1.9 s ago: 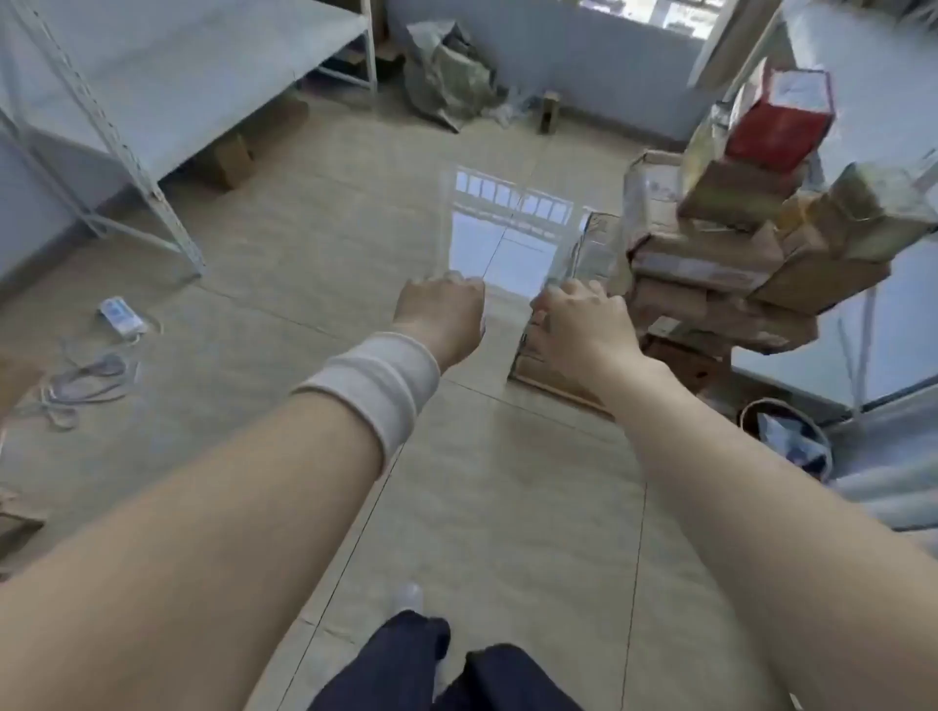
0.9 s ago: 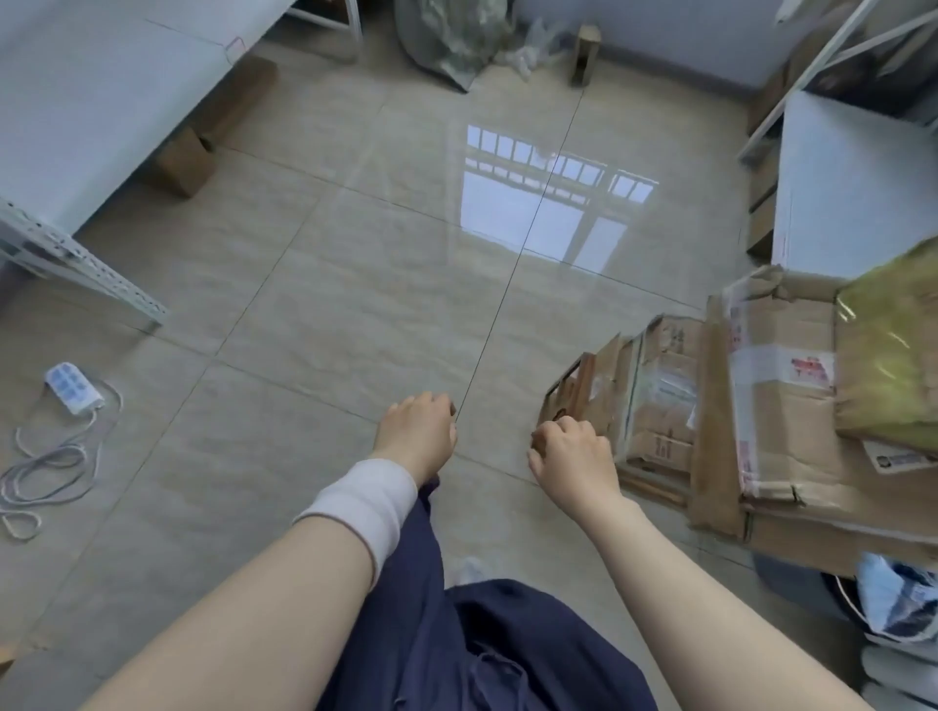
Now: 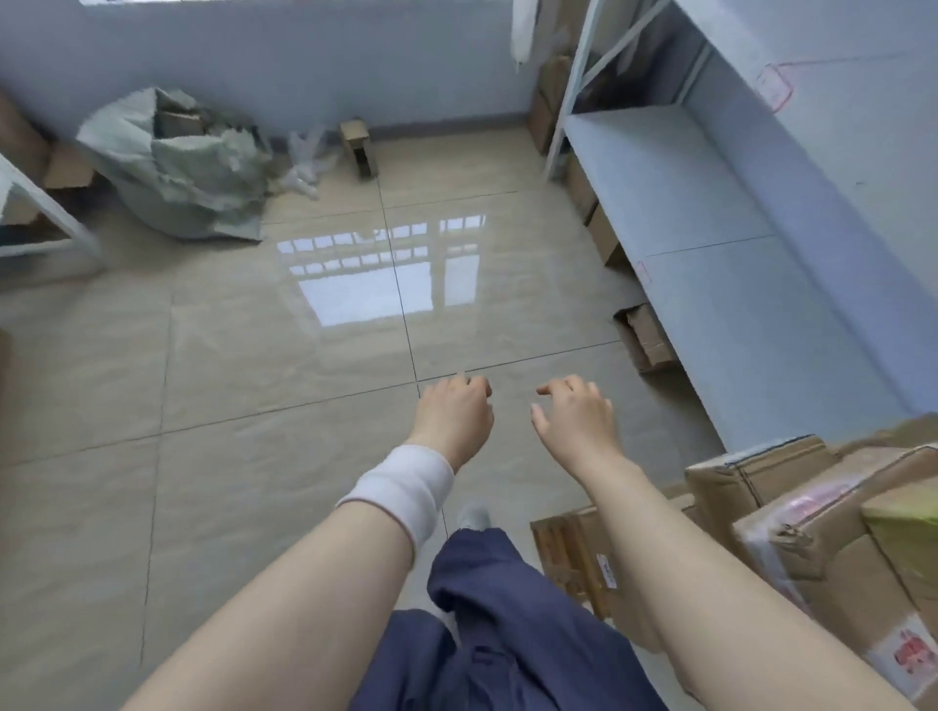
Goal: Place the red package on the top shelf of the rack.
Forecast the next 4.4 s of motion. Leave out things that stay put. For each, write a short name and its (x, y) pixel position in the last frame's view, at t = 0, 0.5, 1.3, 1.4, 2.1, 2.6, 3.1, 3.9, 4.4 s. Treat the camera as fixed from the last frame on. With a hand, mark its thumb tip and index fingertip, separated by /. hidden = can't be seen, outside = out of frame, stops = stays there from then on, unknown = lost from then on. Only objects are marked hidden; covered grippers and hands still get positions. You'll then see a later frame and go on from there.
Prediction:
red package with white label: outside outside outside outside outside outside outside (133, 406) outside
left hand: (486, 397)/(484, 382) (607, 237)/(611, 235) outside outside outside outside outside (154, 430)/(107, 492) outside
right hand: (535, 399)/(540, 382) (656, 259)/(668, 254) outside outside outside outside outside (114, 316)/outside outside

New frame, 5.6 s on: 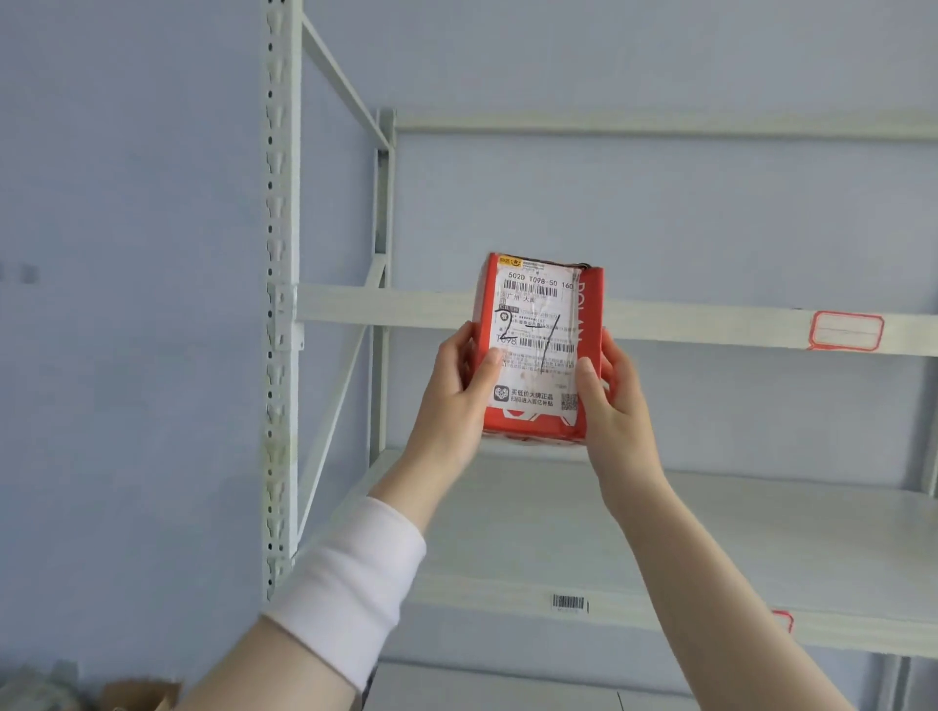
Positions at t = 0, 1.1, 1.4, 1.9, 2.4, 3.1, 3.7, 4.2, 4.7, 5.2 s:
red package with white label: (538, 347) (503, 248) (503, 248) (501, 252) (487, 260) (487, 261) (491, 260) (491, 260) (491, 260) hidden
left hand: (496, 347)/(484, 319) (484, 256)/(469, 233) (490, 269)/(464, 232) (483, 281)/(489, 269) (472, 286)/(471, 277) (473, 287)/(460, 273) (466, 279)/(440, 251) (441, 294)/(422, 258) (376, 490)/(356, 452) outside
right hand: (580, 357)/(595, 321) (512, 272)/(535, 244) (512, 274)/(547, 246) (516, 287)/(517, 279) (499, 293)/(504, 286) (497, 292)/(516, 284) (508, 284)/(526, 265) (495, 305)/(508, 279) (449, 514)/(445, 475) outside

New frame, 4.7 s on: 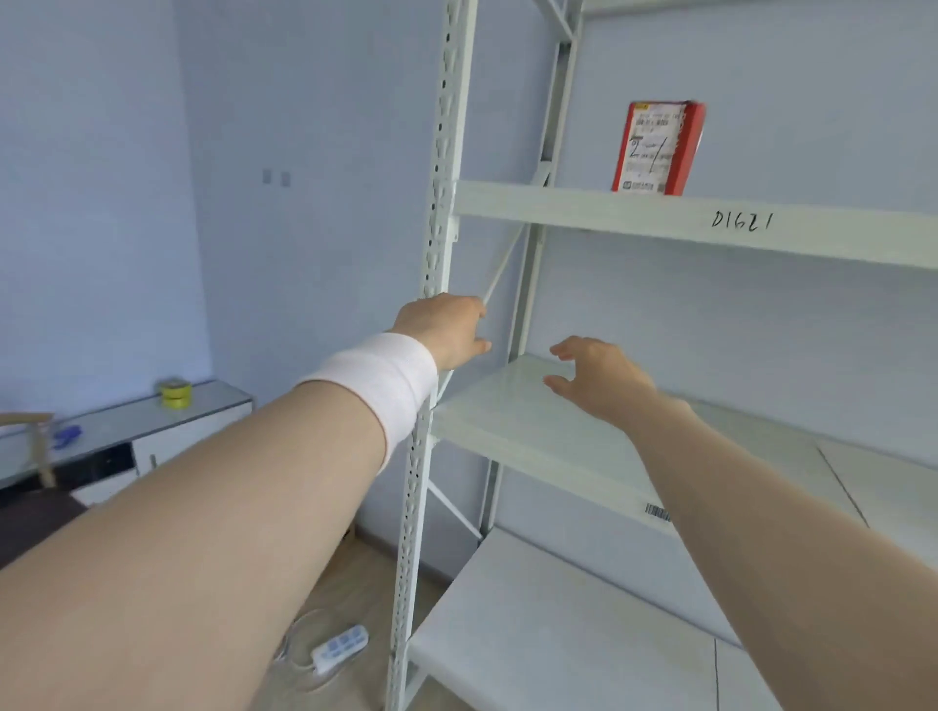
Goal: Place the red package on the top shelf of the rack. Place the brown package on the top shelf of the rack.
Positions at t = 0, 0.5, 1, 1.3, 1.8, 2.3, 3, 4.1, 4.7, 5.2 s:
brown package with yellow tape: hidden hidden hidden hidden hidden hidden hidden hidden outside (909, 615)
left hand: (487, 334)/(478, 305) outside unknown
right hand: (546, 372)/(552, 344) outside unknown

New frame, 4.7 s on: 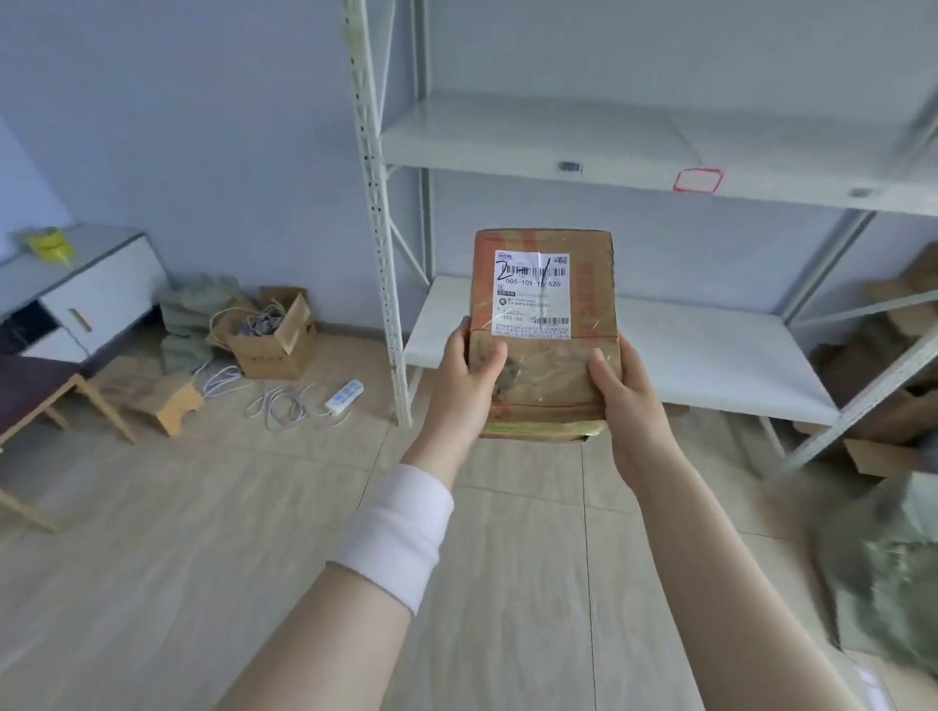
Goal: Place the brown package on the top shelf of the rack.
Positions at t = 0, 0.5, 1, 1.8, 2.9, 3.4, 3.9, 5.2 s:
brown package with yellow tape: (542, 331) (678, 58) outside outside outside outside outside outside
left hand: (504, 337)/(490, 314) (636, 65)/(621, 41) outside outside outside unknown
right hand: (589, 348)/(595, 321) (722, 72)/(744, 43) outside outside outside unknown

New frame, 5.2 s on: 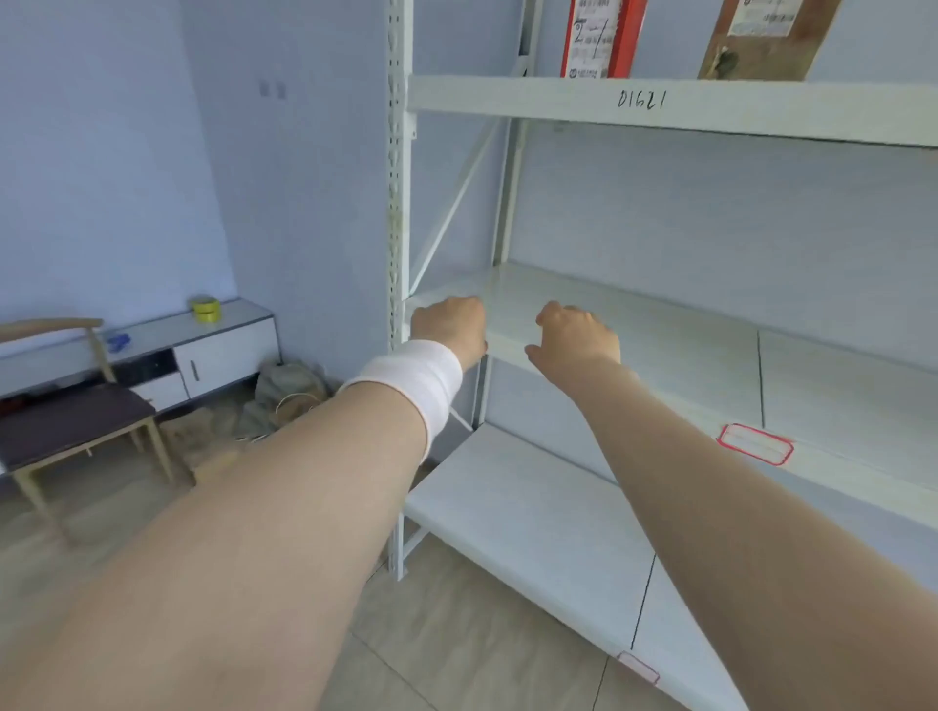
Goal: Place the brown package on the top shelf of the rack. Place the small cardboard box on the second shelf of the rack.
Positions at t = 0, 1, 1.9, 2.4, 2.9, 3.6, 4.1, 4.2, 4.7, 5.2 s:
right hand: (539, 340)/(547, 316) outside unknown

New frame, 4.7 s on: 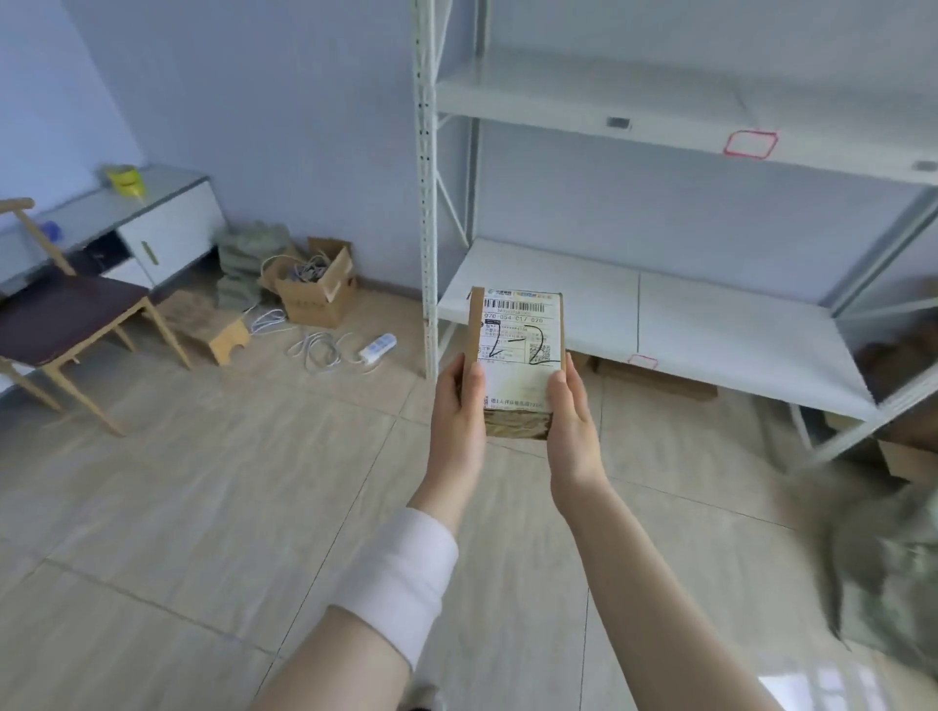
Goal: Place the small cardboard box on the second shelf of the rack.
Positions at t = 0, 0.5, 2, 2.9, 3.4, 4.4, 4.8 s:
small cardboard box marked 2-2: (516, 361) (617, 260) (589, 60) (559, 79) (558, 66) stops
left hand: (473, 361)/(480, 351) (586, 249)/(601, 245) (568, 59)/(570, 51) (545, 96)/(538, 71) (543, 82)/(540, 56) (542, 84)/(526, 59) (540, 103)/(534, 79)
right hand: (555, 370)/(559, 348) (652, 268)/(661, 255) (596, 69)/(608, 61) (557, 98)/(579, 76) (557, 86)/(569, 75) (562, 88)/(582, 69) (551, 112)/(559, 89)

